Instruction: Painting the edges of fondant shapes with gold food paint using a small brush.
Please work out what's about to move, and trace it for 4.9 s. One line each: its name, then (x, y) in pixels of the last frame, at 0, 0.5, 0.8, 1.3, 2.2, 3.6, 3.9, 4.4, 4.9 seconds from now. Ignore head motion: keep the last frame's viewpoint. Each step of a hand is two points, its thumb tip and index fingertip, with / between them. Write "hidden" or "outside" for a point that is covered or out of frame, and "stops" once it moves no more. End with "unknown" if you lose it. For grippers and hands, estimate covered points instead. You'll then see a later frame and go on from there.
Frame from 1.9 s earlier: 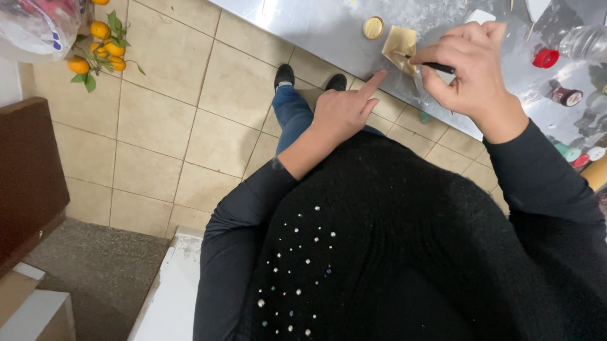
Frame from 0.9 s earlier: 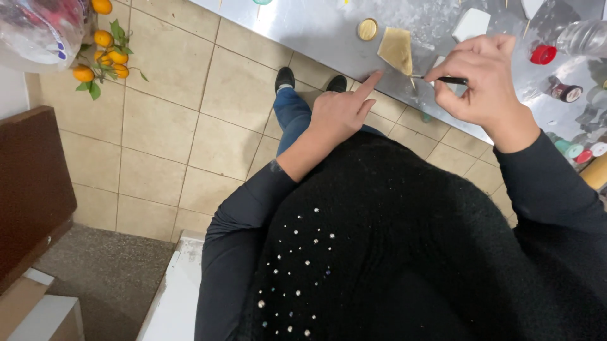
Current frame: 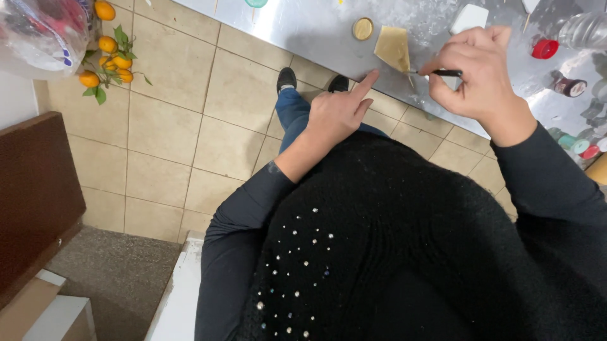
small black-handled paintbrush: (441, 72) (442, 64) (443, 59) (445, 53) (429, 54) (432, 74) (438, 76) (442, 46) (450, 67)
right hand: (438, 80)/(431, 79) (437, 72)/(431, 71) (440, 67)/(434, 66) (445, 63)/(432, 57) (424, 60)/(416, 59) (430, 81)/(421, 79) (436, 82)/(427, 82) (443, 56)/(433, 51) (447, 72)/(438, 71)

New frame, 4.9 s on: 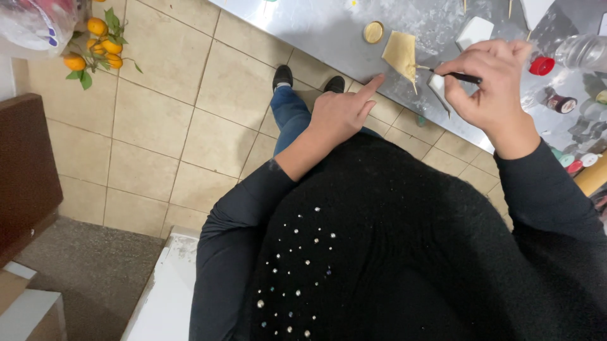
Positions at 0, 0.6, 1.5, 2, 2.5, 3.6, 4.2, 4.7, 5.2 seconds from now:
small black-handled paintbrush: (457, 75) (455, 90) (450, 83) (448, 77) (447, 48) (443, 50) (440, 73) (424, 56) (423, 45)
left hand: (373, 104)/(381, 75) (372, 105)/(381, 75) (371, 104)/(380, 75) (371, 104)/(380, 75) (371, 105)/(380, 76) (372, 107)/(382, 78) (371, 107)/(381, 79) (370, 107)/(379, 83) (376, 54)/(382, 10)
right hand: (454, 79)/(445, 78) (446, 95)/(442, 93) (443, 89)/(438, 89) (441, 84)/(436, 83) (447, 58)/(439, 52) (441, 59)/(434, 53) (433, 79)/(425, 76) (417, 60)/(409, 57) (420, 51)/(414, 47)

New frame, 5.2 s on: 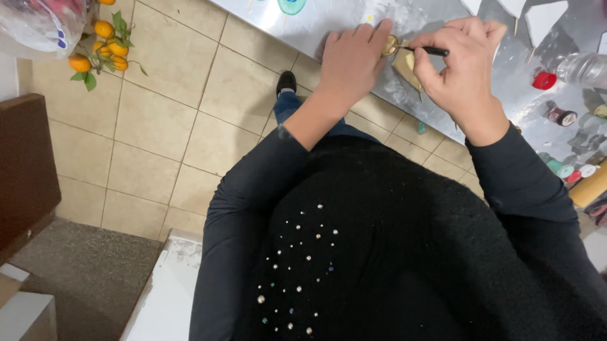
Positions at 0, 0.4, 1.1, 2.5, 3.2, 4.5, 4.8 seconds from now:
small black-handled paintbrush: (430, 50) (439, 58) (484, 74) (597, 147) (592, 147) (591, 152) (561, 126)
small round gold lid: (389, 45) (399, 44) (443, 44) (519, 78) stops
red plastic bottle cap: (543, 81) (543, 81) (543, 81) (543, 81) (535, 81) (546, 79) (540, 45)
left hand: (383, 60)/(390, 17) (390, 53)/(400, 29) (424, 66)/(440, 35) (510, 70)/(524, 32) (495, 79)/(529, 62) (500, 77)/(534, 65) (506, 57)/(529, 26)
right hand: (427, 56)/(421, 52) (431, 63)/(427, 56) (471, 72)/(468, 65) outside/(595, 142) (604, 152)/(588, 142) (599, 156)/(586, 147) (555, 125)/(556, 118)

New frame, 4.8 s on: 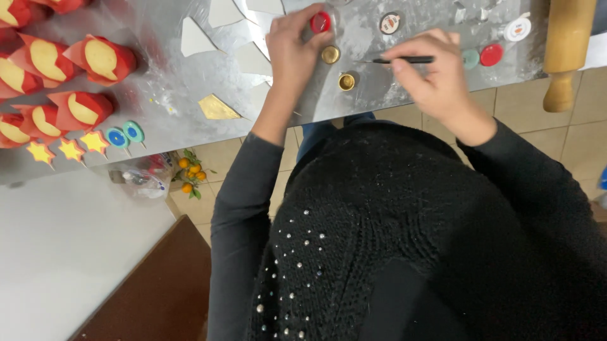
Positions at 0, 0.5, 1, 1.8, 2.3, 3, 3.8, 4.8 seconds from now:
small black-handled paintbrush: (403, 60) (373, 45) (369, 45) (369, 48) (362, 47) (337, 48) (294, 55) outside
small round gold lid: (330, 55) (330, 55) (336, 52) (331, 52) (326, 51) (264, 113) (257, 123) (229, 50)
red plastic bottle cap: (321, 22) outside stops
left hand: (329, 36)/(317, 6) (340, 56)/(325, 23) (342, 63)/(335, 41) (337, 65)/(326, 41) (331, 62)/(321, 40) (280, 121)/(265, 107) (276, 129)/(262, 114) (251, 60)/(235, 42)
right hand: (395, 64)/(391, 58) (367, 52)/(362, 50) (362, 53)/(357, 50) (366, 55)/(356, 51) (356, 53)/(350, 48) (342, 47)/(335, 45) (299, 59)/(294, 56) outside

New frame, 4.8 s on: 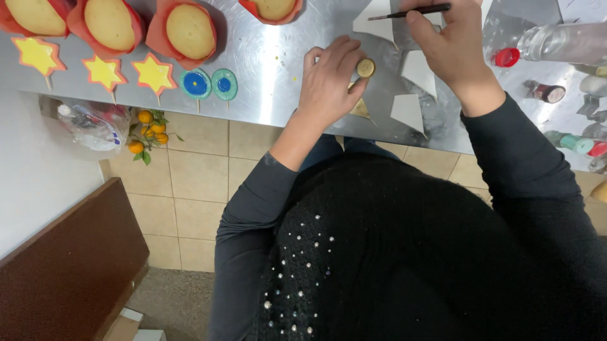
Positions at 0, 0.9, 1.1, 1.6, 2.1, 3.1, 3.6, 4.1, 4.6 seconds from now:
small black-handled paintbrush: (412, 12) (393, 9) (405, 2) outside outside (426, 16) (425, 15) (425, 14) (427, 36)
right hand: (416, 16)/(409, 10) (399, 16)/(394, 7) (410, 9)/outside outside outside (431, 21)/(422, 16) outside (435, 26)/(424, 18) (436, 52)/(426, 46)

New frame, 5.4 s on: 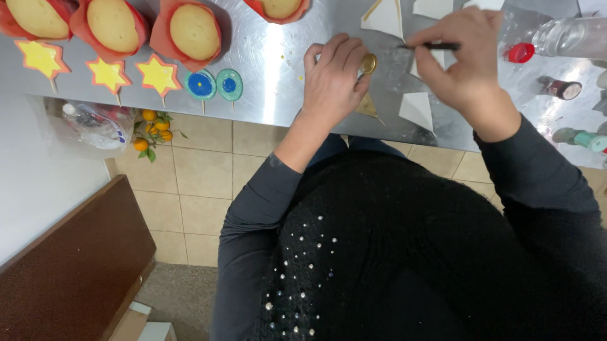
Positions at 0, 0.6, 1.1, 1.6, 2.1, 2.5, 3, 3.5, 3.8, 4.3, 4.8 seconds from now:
small black-handled paintbrush: (431, 46) (407, 21) (407, 25) (428, 31) (443, 38) (412, 27) (405, 25) (408, 30) (417, 33) (434, 40) (446, 38)
right hand: (425, 54)/(416, 50) (414, 33)/(402, 24) (413, 35)/(404, 29) (437, 43)/(426, 36) (450, 52)/(438, 43) (419, 38)/(409, 29) (408, 33)/(398, 26) (411, 39)/(402, 34) (422, 43)/(412, 38) (443, 52)/(433, 46) (455, 52)/(446, 46)

